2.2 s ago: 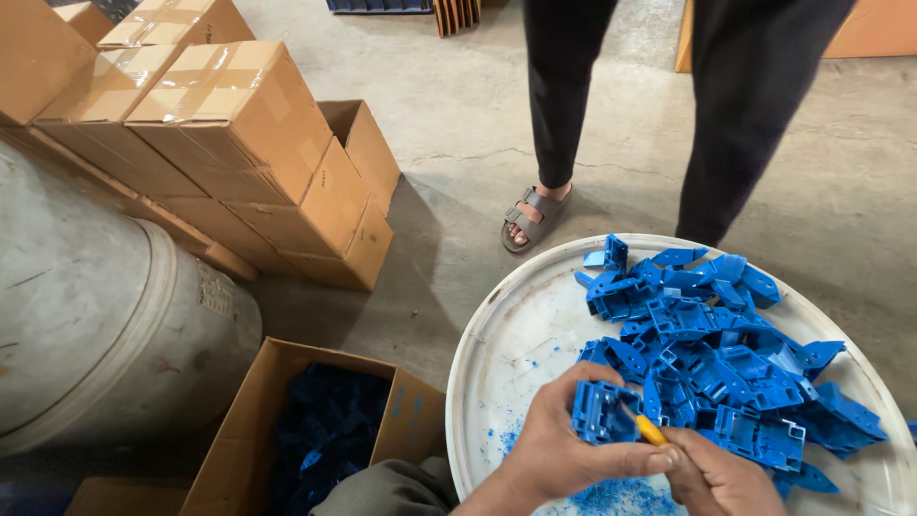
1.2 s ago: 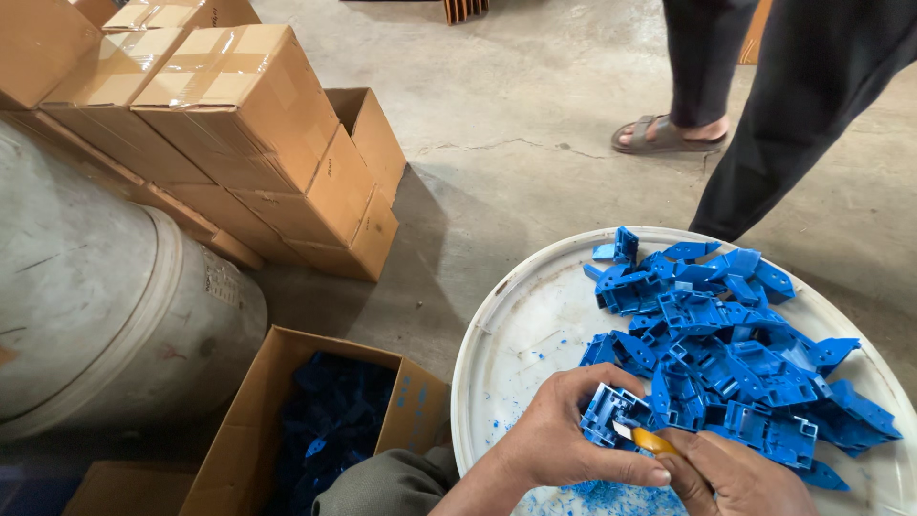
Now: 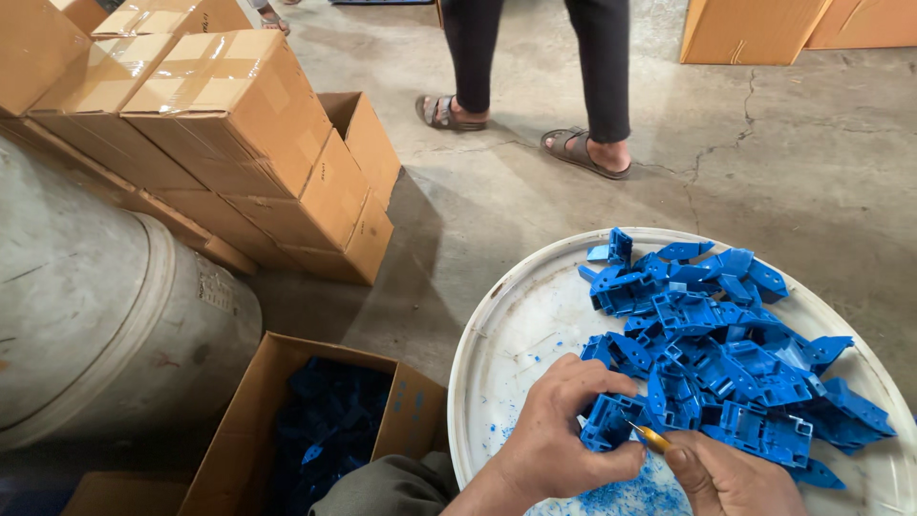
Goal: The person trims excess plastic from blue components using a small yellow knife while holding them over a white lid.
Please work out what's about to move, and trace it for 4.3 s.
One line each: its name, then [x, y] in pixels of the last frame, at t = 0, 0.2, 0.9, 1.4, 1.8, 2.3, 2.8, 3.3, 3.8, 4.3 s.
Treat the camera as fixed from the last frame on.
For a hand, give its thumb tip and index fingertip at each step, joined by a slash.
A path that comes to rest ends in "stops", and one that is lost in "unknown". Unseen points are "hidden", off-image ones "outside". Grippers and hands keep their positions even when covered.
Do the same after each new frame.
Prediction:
small yellow knife: [653, 439] [652, 441] [650, 440] [648, 441] [645, 437] [648, 423] [644, 430] [634, 431] [645, 428] [644, 434]
left hand: [634, 452]/[631, 399] [632, 453]/[636, 402] [633, 455]/[632, 414] [628, 457]/[634, 410] [630, 460]/[629, 414] [671, 454]/[630, 400] [665, 465]/[631, 397] [663, 458]/[629, 397] [654, 455]/[628, 400] [649, 464]/[630, 401]
right hand: [664, 450]/[664, 438] [661, 450]/[665, 442] [659, 453]/[664, 443] [658, 451]/[663, 444] [649, 455]/[646, 424] [670, 456]/[653, 411] [665, 450]/[656, 435] [658, 462]/[644, 427] [655, 448]/[650, 422] [655, 461]/[645, 404]

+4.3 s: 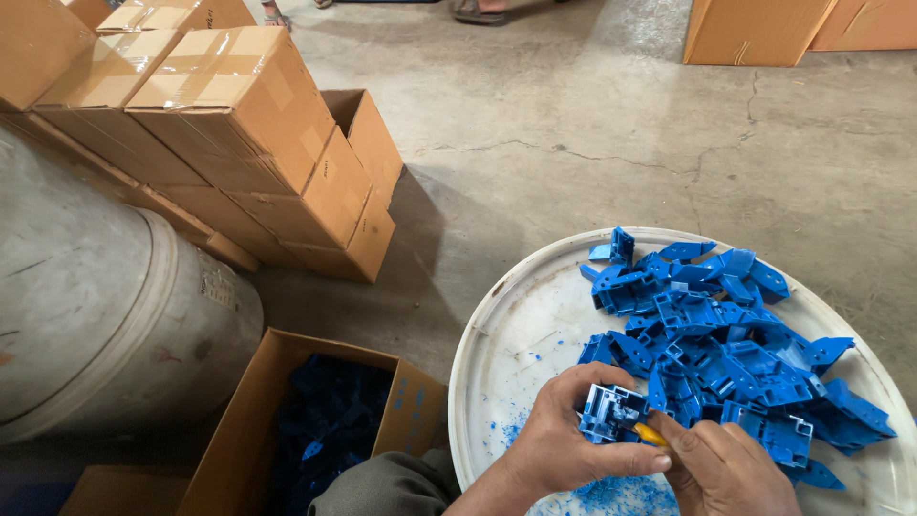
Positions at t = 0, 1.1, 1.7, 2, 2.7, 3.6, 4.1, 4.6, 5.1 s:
small yellow knife: [649, 434] [652, 435] [652, 435] [660, 442] [667, 448] [656, 456] [658, 450] [664, 464] [693, 432]
blue plastic component: [613, 414] [618, 417] [618, 417] [630, 427] [626, 430] [627, 430] [624, 431] [631, 438] [594, 389]
left hand: [657, 464]/[638, 401] [653, 461]/[638, 404] [658, 462]/[642, 405] [665, 460]/[642, 407] [651, 482]/[648, 422] [667, 486]/[649, 428] [662, 484]/[644, 418] [665, 497]/[650, 429] [655, 437]/[620, 363]
right hand: [660, 462]/[651, 404] [658, 444]/[656, 407] [662, 459]/[654, 411] [669, 459]/[659, 429] [678, 470]/[674, 438] [676, 474]/[664, 440] [672, 473]/[661, 441] [681, 480]/[667, 455] [681, 449]/[687, 430]

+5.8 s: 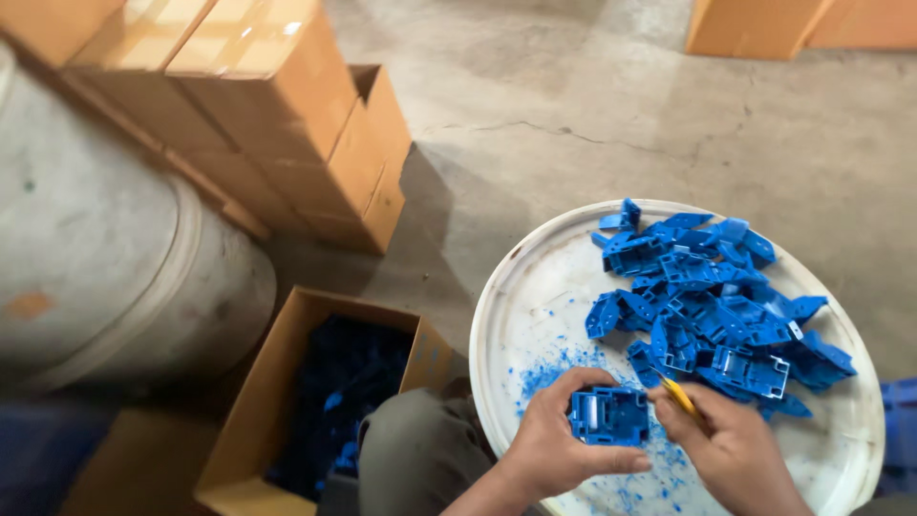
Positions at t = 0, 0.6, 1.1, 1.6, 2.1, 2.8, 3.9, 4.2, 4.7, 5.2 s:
small yellow knife: [679, 396] [718, 426] [707, 449] [727, 464] [765, 484] [720, 462] [671, 474] [698, 443] [686, 452] [679, 460]
blue plastic component: [609, 416] [672, 461] [691, 490] [708, 476] [726, 476] [637, 452] [589, 433] [591, 415] [620, 437] [623, 447]
left hand: [644, 461]/[615, 394] outside/[672, 433] [731, 512]/[691, 448] outside/[722, 467] [716, 447]/[722, 426] [655, 432]/[648, 413] [550, 396]/[590, 398] [540, 376]/[583, 385] [576, 378]/[601, 398] [579, 382]/[603, 409]
right hand: [664, 415]/[660, 400] [704, 439]/[680, 434] [699, 464]/[673, 460] [704, 482]/[696, 462] [735, 506]/[714, 492] [730, 478]/[709, 457] [679, 485]/[667, 463] [707, 455]/[693, 437] [644, 466]/[678, 448] [644, 470]/[678, 464]

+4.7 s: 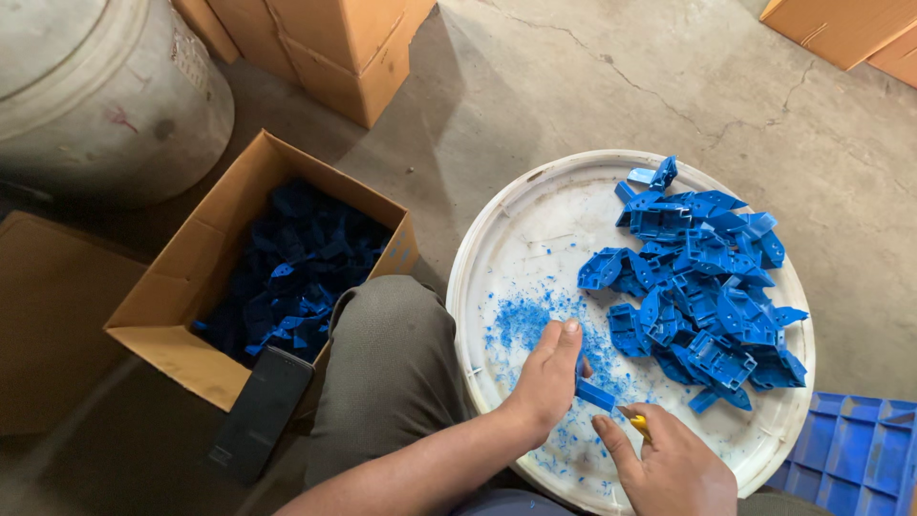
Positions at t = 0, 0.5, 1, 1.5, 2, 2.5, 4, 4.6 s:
small yellow knife: [638, 421] [630, 426] [627, 430] [621, 435] [641, 437] [648, 448] [644, 445] [640, 440]
blue plastic component: [590, 391] [592, 400] [592, 404] [587, 396] [590, 402] [592, 409] [592, 418] [600, 413]
left hand: [571, 325]/[582, 352] [576, 330]/[580, 362] [582, 333]/[578, 362] [570, 330]/[578, 357] [577, 337]/[589, 363] [574, 338]/[594, 370] [577, 336]/[605, 371] [588, 351]/[608, 370]
right hand: [596, 422]/[628, 416] [597, 426]/[624, 429] [594, 429]/[627, 440] [588, 433]/[612, 440] [604, 433]/[611, 416] [623, 436]/[617, 415] [593, 443]/[627, 441] [599, 429]/[628, 443]

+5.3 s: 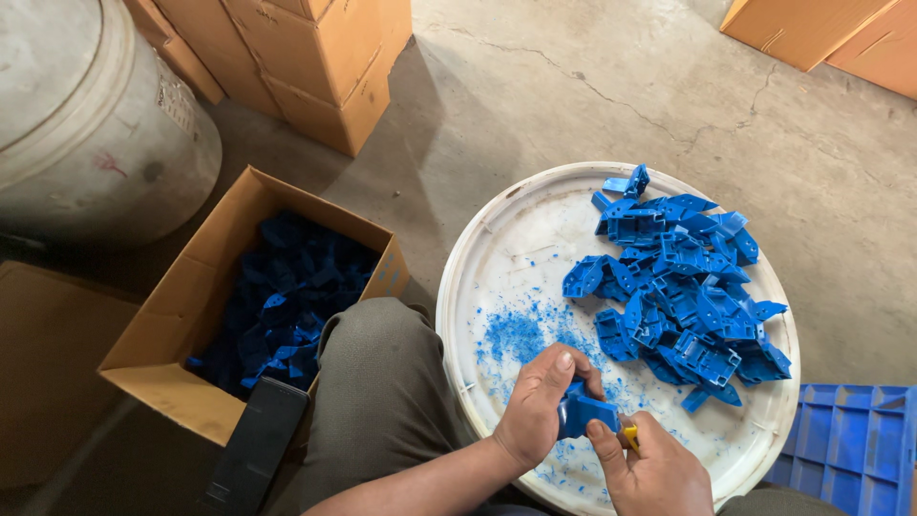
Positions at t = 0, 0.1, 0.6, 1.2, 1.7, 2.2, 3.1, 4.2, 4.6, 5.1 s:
small yellow knife: [629, 434] [627, 435] [621, 439] [652, 442] [615, 452] [604, 443] [656, 421] [620, 412] [603, 407] [601, 412]
blue plastic component: [586, 413] [586, 413] [581, 411] [582, 408] [498, 364] hidden hidden hidden hidden hidden
blue plastic component: [583, 278] [583, 278] [583, 278] [583, 278] [583, 278] [583, 278] [645, 354] [572, 387] [578, 405] [579, 409]
left hand: [566, 356]/[587, 378] [565, 356]/[587, 377] [564, 358]/[585, 377] [554, 348]/[581, 370] [481, 330]/[493, 325] [537, 323]/[520, 296] [637, 388]/[619, 379] [582, 327]/[583, 342] [588, 342]/[587, 356] [593, 350]/[590, 360]
right hand: [588, 427]/[621, 436] [589, 427]/[620, 436] [591, 425]/[613, 453] [603, 437]/[627, 419] [584, 446]/[594, 434] [579, 438]/[581, 430] [630, 415]/[631, 395] [598, 398]/[591, 381] [543, 441]/[593, 397] [544, 439]/[592, 410]

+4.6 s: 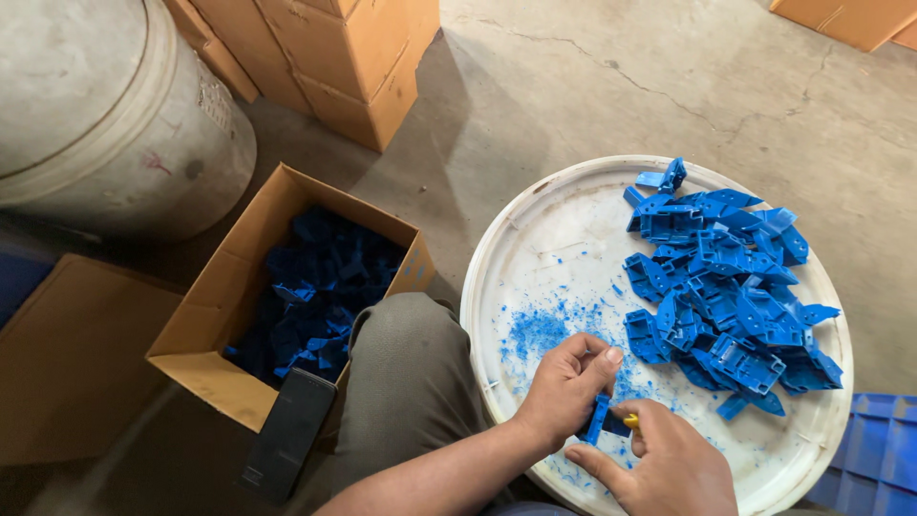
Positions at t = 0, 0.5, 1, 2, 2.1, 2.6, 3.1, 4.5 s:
small yellow knife: [630, 420] [628, 426] [626, 429] [625, 431] [623, 435] [616, 444] [618, 444] [654, 418]
left hand: [615, 352]/[614, 365] [621, 360]/[617, 369] [620, 362]/[616, 371] [619, 363]/[616, 370] [621, 364]/[616, 372] [619, 364]/[613, 372] [616, 360]/[613, 367] [611, 357]/[606, 394]
right hand: [566, 454]/[620, 409] [566, 452]/[619, 422] [564, 454]/[618, 424] [565, 449]/[614, 429] [565, 448]/[616, 431] [567, 449]/[611, 444] [567, 445]/[615, 444] [609, 423]/[639, 413]

